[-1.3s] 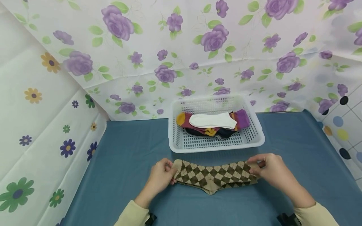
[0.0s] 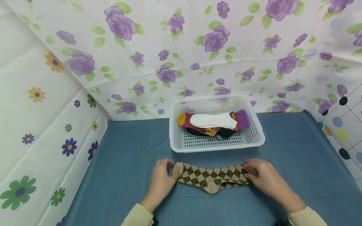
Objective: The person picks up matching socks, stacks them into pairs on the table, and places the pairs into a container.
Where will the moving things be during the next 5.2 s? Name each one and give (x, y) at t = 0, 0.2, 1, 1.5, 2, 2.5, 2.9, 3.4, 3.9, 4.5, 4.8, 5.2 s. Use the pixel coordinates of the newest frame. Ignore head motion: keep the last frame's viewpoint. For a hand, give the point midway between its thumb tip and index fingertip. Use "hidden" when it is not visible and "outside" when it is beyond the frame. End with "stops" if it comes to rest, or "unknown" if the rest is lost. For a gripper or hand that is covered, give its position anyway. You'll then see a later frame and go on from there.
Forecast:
pair of beige and brown argyle socks: (213, 178) (213, 178) (213, 178) (213, 178) (213, 178) (214, 178) (213, 180) (214, 167) (213, 123) stops
left hand: (175, 166) (181, 166) (187, 173) (180, 163) (178, 164) (178, 170) (179, 170) (176, 159) (175, 117) (180, 110) stops
right hand: (239, 170) (232, 169) (226, 180) (236, 170) (242, 167) (243, 173) (242, 174) (251, 159) (251, 117) (244, 113) (241, 115) (241, 114)

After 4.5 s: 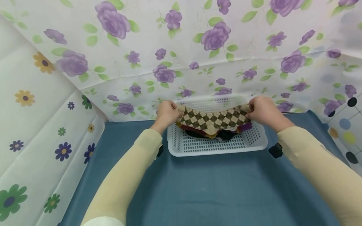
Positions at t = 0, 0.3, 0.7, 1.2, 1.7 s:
left hand: (179, 112) (180, 112) (179, 109) (182, 111) (183, 122)
right hand: (246, 115) (242, 116) (242, 115) (235, 111) (234, 120)

